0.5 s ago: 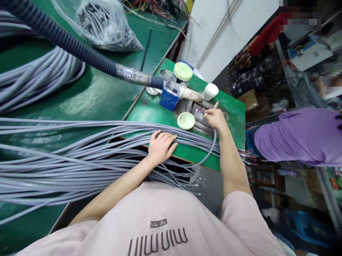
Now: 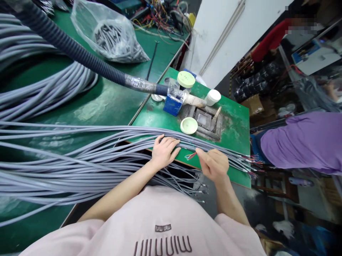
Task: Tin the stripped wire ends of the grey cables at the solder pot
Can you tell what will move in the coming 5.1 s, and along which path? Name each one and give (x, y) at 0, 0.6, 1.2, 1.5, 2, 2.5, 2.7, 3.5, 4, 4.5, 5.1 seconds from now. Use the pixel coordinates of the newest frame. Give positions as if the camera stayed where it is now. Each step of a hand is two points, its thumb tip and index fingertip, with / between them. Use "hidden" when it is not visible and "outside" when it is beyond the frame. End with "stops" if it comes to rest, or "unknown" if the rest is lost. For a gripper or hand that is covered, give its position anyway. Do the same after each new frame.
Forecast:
grey cable with stripped wire ends: (206, 159) (210, 171) (213, 174) (219, 180) (225, 181) hidden hidden hidden hidden hidden hidden
grey cable with stripped wire ends: hidden hidden hidden hidden hidden hidden (203, 188) (200, 176) stops
left hand: (179, 148)/(181, 141) (179, 148)/(180, 142) (179, 149)/(181, 143) (179, 149)/(181, 142) (180, 148)/(181, 143) (181, 147)/(181, 144) (185, 149)/(184, 147) (199, 162)/(196, 161) (198, 162)/(193, 159) (196, 157)/(190, 157) (197, 165)/(194, 166)
right hand: (200, 157)/(196, 149) (204, 167)/(201, 160) (204, 167)/(202, 158) (217, 157)/(212, 151) (226, 159)/(219, 153) (228, 196)/(228, 207) (208, 187)/(203, 185) (195, 176)/(189, 175) (197, 172)/(190, 172) (194, 172)/(188, 174) (197, 164)/(191, 163)

